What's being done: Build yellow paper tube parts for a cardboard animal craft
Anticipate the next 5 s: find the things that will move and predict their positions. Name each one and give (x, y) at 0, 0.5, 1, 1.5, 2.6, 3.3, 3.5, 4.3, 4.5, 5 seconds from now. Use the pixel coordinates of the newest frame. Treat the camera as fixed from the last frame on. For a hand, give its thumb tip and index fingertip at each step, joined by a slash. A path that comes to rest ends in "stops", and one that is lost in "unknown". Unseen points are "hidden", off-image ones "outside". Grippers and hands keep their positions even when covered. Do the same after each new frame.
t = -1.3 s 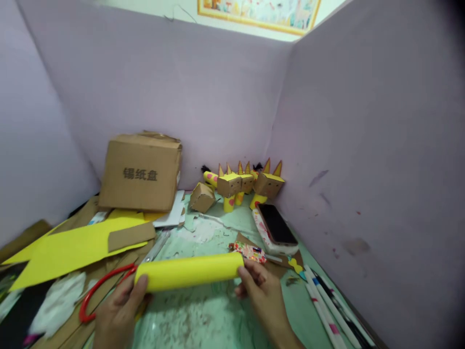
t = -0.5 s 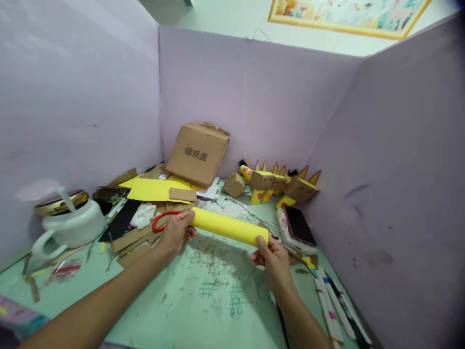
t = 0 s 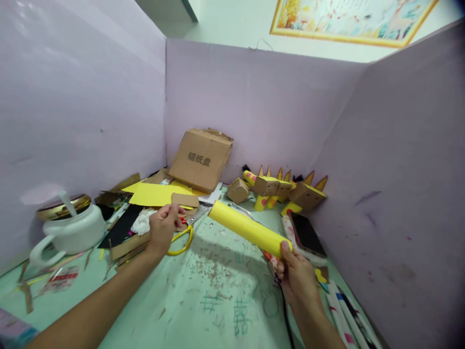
yellow paper tube: (249, 230) (236, 235) (239, 239) (242, 240) (211, 254) (213, 259) (214, 260) (214, 260) (215, 261) (216, 264)
left hand: (180, 205)/(185, 213) (209, 226)/(208, 227) (207, 224)/(204, 235) (208, 230)/(208, 224) (216, 235)/(219, 237) (217, 237)/(219, 240) (217, 238)/(221, 241) (214, 237)/(218, 241) (217, 236)/(219, 240) (218, 238)/(225, 242)
right hand: (281, 240)/(278, 251) (270, 241)/(265, 244) (271, 244)/(266, 250) (264, 246)/(263, 245) (221, 290)/(218, 262) (214, 316)/(229, 257) (213, 317)/(227, 257) (212, 319)/(223, 259) (212, 319)/(223, 260) (230, 281)/(229, 255)

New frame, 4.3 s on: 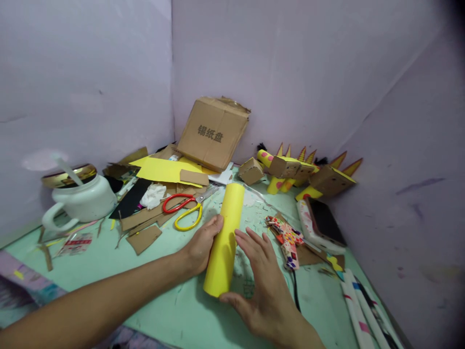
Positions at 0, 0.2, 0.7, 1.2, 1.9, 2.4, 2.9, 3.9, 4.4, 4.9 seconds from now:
yellow paper tube: (225, 239) (225, 241) (228, 245) (235, 237) (232, 244) (232, 250) (230, 248) (225, 241) (230, 232) (226, 236)
left hand: (225, 217)/(229, 221) (229, 216)/(230, 220) (231, 219)/(237, 222) (235, 223)/(245, 221) (236, 223)/(244, 221) (237, 223)/(244, 223) (233, 224)/(242, 222) (228, 213)/(235, 218) (231, 216)/(232, 211) (218, 210)/(215, 207)
right hand: (221, 296)/(236, 241) (222, 296)/(235, 242) (242, 263)/(242, 237) (247, 243)/(241, 236) (241, 236)/(254, 194) (245, 236)/(246, 192) (242, 235)/(247, 192) (243, 227)/(248, 192) (225, 259)/(233, 223) (250, 275)/(237, 242)

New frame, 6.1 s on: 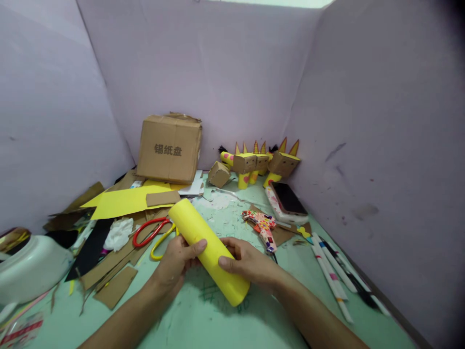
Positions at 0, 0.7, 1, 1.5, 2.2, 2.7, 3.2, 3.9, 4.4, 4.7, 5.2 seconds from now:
yellow paper tube: (209, 251) (212, 261) (213, 261) (209, 266) (207, 253) (213, 245) (214, 247) (215, 252) (211, 252) (208, 249) (209, 249)
white marker with red band: (336, 293) (336, 293) (336, 293) (336, 293) (336, 293) (336, 293) (336, 293) (341, 291) (330, 285) (233, 277) (225, 280)
left hand: (211, 241)/(209, 238) (217, 250)/(211, 247) (217, 248)/(212, 246) (198, 228)/(195, 225) (218, 247)/(214, 241) (220, 254)/(216, 249) (221, 258)/(221, 249) (219, 261)/(219, 253) stops
right hand: (217, 266)/(211, 250) (213, 274)/(214, 277) (214, 287)/(213, 280) (211, 295)/(209, 286) (210, 281)/(210, 278) (209, 273)/(207, 267) (210, 270)/(207, 263) (336, 267)/(340, 281) (320, 273)/(328, 291) (229, 275)/(232, 281) (222, 278)/(225, 286)

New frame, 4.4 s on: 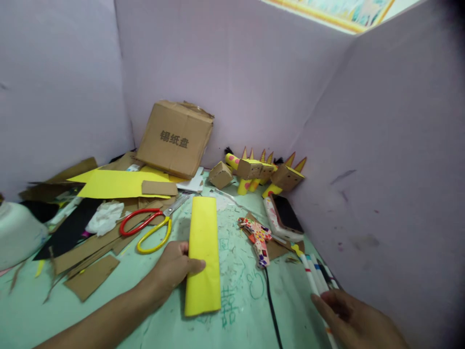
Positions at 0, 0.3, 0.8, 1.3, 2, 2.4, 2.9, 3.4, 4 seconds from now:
white marker with red band: (321, 307) (225, 285) (214, 286) (209, 283) (223, 279) (240, 267) (208, 273) stops
right hand: (311, 294)/(315, 312) (220, 282)/(221, 288) (210, 283)/(212, 292) (207, 282)/(213, 299) (223, 282)/(223, 286) (252, 266)/(254, 267) (210, 248)/(212, 261) (206, 248)/(210, 250) (207, 246)/(218, 256)

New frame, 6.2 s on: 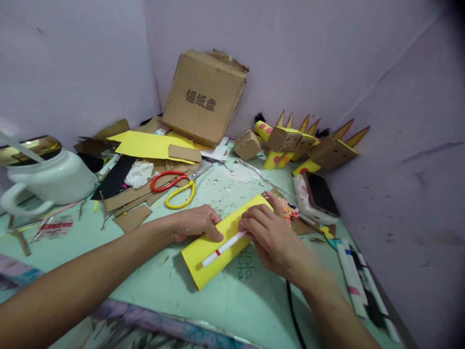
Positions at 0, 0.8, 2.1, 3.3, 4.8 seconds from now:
yellow paper tube: (227, 241) (225, 244) (227, 245) (220, 253) (220, 256)
white marker with red band: (227, 245) (249, 232) (262, 222) (259, 228) (258, 230)
left hand: (222, 244)/(222, 242) (218, 247)/(222, 246) (219, 249)/(226, 249) (235, 245)/(231, 248) (215, 255)/(233, 251)
right hand: (252, 230)/(239, 233) (272, 223)/(257, 224) (279, 214)/(269, 216) (280, 219)/(269, 222) (277, 223)/(266, 225)

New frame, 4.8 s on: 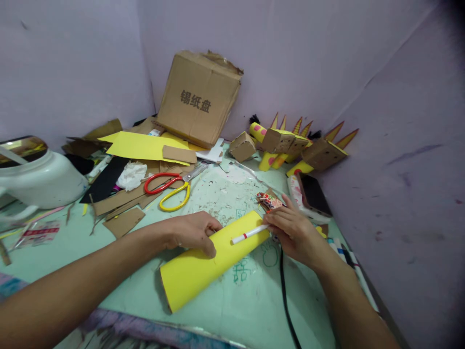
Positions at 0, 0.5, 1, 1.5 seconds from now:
yellow paper tube: (215, 259) (219, 220) (216, 209) (218, 211)
white marker with red band: (254, 232) (274, 206) (232, 221) (225, 226)
left hand: (210, 258)/(228, 253) (218, 226)/(223, 207) (223, 214)/(219, 196) (224, 214)/(221, 205)
right hand: (272, 224)/(261, 226) (278, 214)/(279, 209) (240, 234)/(237, 233) (226, 232)/(227, 243)

